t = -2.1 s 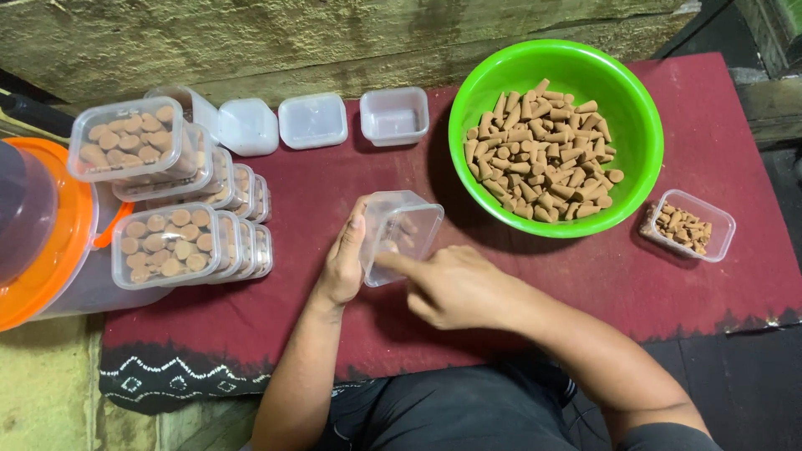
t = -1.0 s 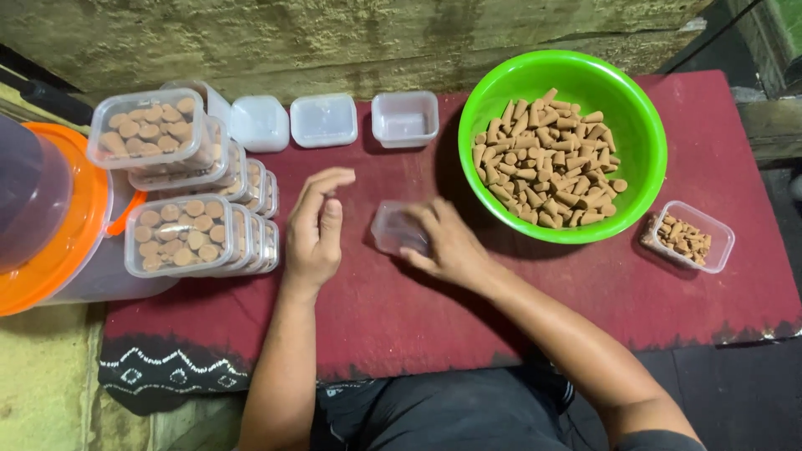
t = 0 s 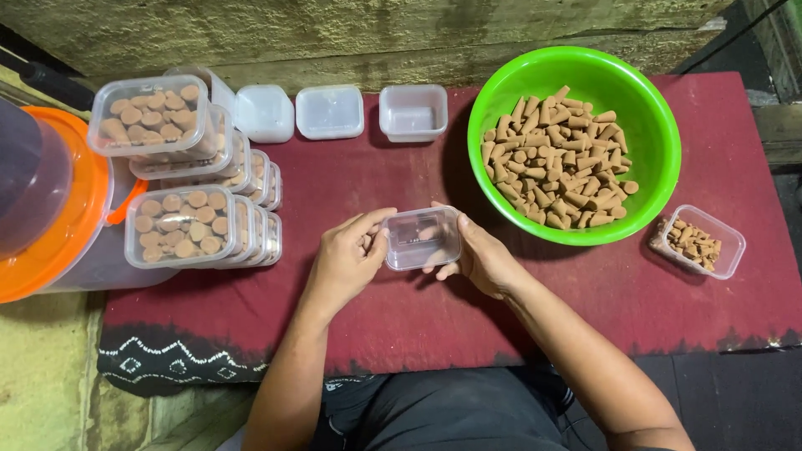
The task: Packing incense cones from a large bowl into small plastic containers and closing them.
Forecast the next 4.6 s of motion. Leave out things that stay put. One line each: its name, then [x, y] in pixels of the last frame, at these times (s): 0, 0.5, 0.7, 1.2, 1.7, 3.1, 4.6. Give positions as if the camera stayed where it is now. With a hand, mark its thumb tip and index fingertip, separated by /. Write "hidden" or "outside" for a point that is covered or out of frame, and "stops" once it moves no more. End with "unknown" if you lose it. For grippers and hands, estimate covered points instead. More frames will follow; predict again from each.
left hand: [379, 233]/[395, 214] [379, 236]/[395, 218] [378, 235]/[395, 217] [379, 230]/[376, 204] [513, 173]/[519, 155] [528, 159]/[535, 148] [391, 235]/[390, 231]
right hand: [462, 215]/[431, 204] [463, 221]/[431, 203] [464, 224]/[431, 205] [469, 255]/[461, 234] [548, 155]/[549, 129] [633, 163]/[633, 147] [429, 238]/[428, 232]

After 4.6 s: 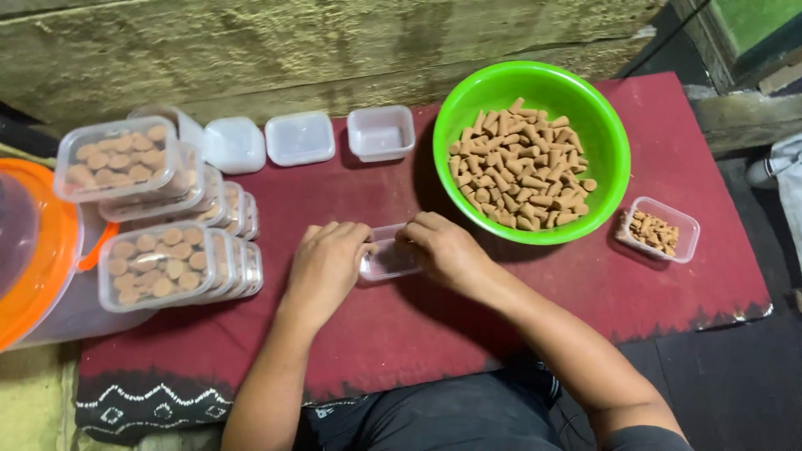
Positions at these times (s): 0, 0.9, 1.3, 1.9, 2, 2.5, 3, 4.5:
left hand: [369, 250]/[367, 246] [363, 245]/[361, 240] [365, 245]/[362, 234] [402, 197]/[394, 201] [438, 178]/[431, 176] [483, 128]/[486, 108] [498, 137]/[503, 127] [534, 193]/[540, 183]
right hand: [406, 249]/[403, 242] [377, 235]/[388, 243] [406, 246]/[410, 258] [526, 232]/[526, 218] [553, 192]/[559, 183] [562, 122]/[553, 119] [533, 137]/[528, 131] [574, 107]/[578, 78]

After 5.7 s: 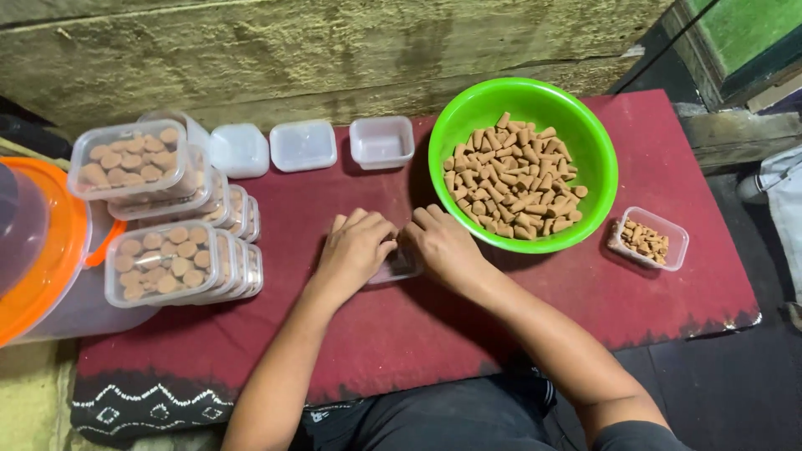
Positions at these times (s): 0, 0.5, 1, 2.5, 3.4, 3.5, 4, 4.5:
brown incense cone: hidden hidden hidden [601, 152] [572, 168] hidden hidden hidden
left hand: [392, 247]/[392, 241] [386, 249]/[386, 238] [402, 230]/[389, 236] [562, 184]/[559, 177] [445, 225]/[464, 217] [396, 240]/[409, 230] [370, 260]/[367, 255] [368, 265]/[364, 252]
right hand: [413, 237]/[416, 241] [401, 239]/[410, 241] [448, 255]/[459, 260] [598, 154]/[599, 140] [572, 168]/[574, 157] [526, 194]/[531, 185] [381, 256]/[385, 256] [382, 262]/[385, 257]

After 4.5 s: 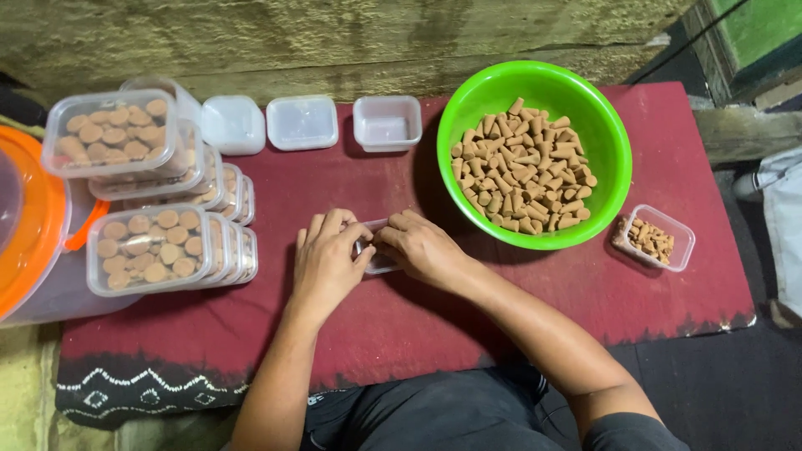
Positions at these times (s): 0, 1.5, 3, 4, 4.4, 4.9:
brown incense cone: hidden hidden hidden [589, 161] [592, 165] [610, 160]
left hand: [369, 256]/[366, 242] [410, 220]/[411, 209] [520, 181]/[518, 167] [505, 192]/[513, 183] [537, 214]/[545, 197] [550, 191]/[544, 187]
right hand: [384, 253]/[387, 247] [454, 234]/[451, 229] [533, 204]/[536, 185] [590, 168]/[596, 144] [596, 171]/[599, 153] [613, 164]/[618, 145]

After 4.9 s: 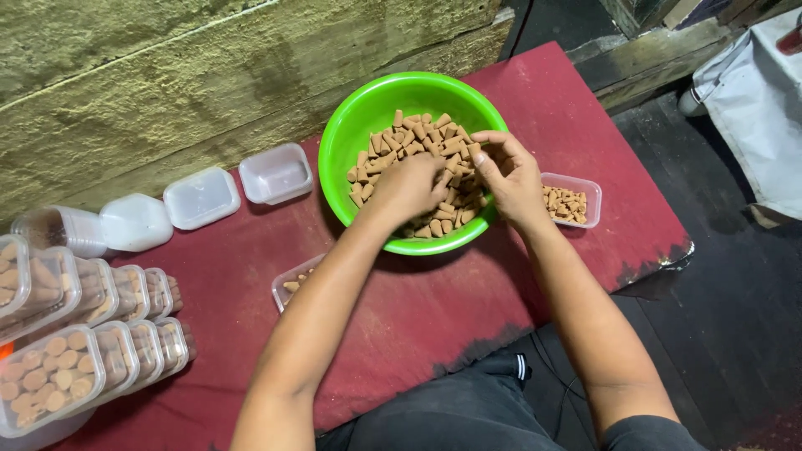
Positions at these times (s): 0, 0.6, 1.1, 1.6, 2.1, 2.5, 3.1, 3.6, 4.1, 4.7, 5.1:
brown incense cone: [475, 150] [360, 242] hidden hidden hidden hidden hidden hidden hidden hidden hidden
brown incense cone: hidden [307, 266] [284, 307] hidden hidden hidden hidden hidden hidden hidden hidden
left hand: [443, 191]/[437, 189] [303, 268]/[303, 262] [289, 319]/[284, 314] [289, 321]/[281, 315] [317, 247]/[309, 252] [354, 194]/[347, 186] [358, 191]/[358, 179] [363, 200]/[367, 203] [330, 213]/[327, 208] [305, 315]/[304, 300] [314, 309]/[311, 301]
right hand: [478, 153]/[477, 134] [361, 243]/[348, 234] [307, 305]/[302, 307] [306, 310]/[302, 311] [388, 242]/[397, 239] [384, 180]/[385, 176] [374, 185]/[374, 175] [391, 149]/[397, 140] [393, 134]/[384, 123] [319, 304]/[320, 299] [323, 303]/[327, 299]

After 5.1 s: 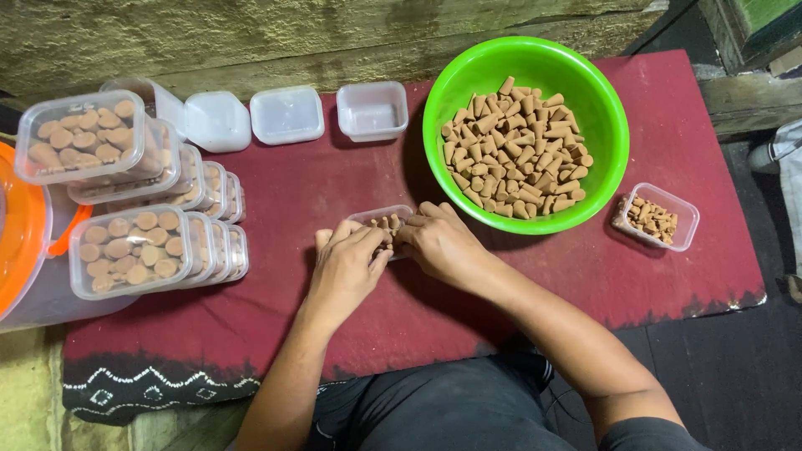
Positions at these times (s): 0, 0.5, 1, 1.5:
left hand: [388, 256]/[390, 247] [388, 255]/[385, 244] [409, 199]/[426, 191] [470, 160]/[480, 137]
right hand: [399, 253]/[405, 250] [402, 248]/[405, 248] [499, 204]/[518, 214] [496, 151]/[508, 137]

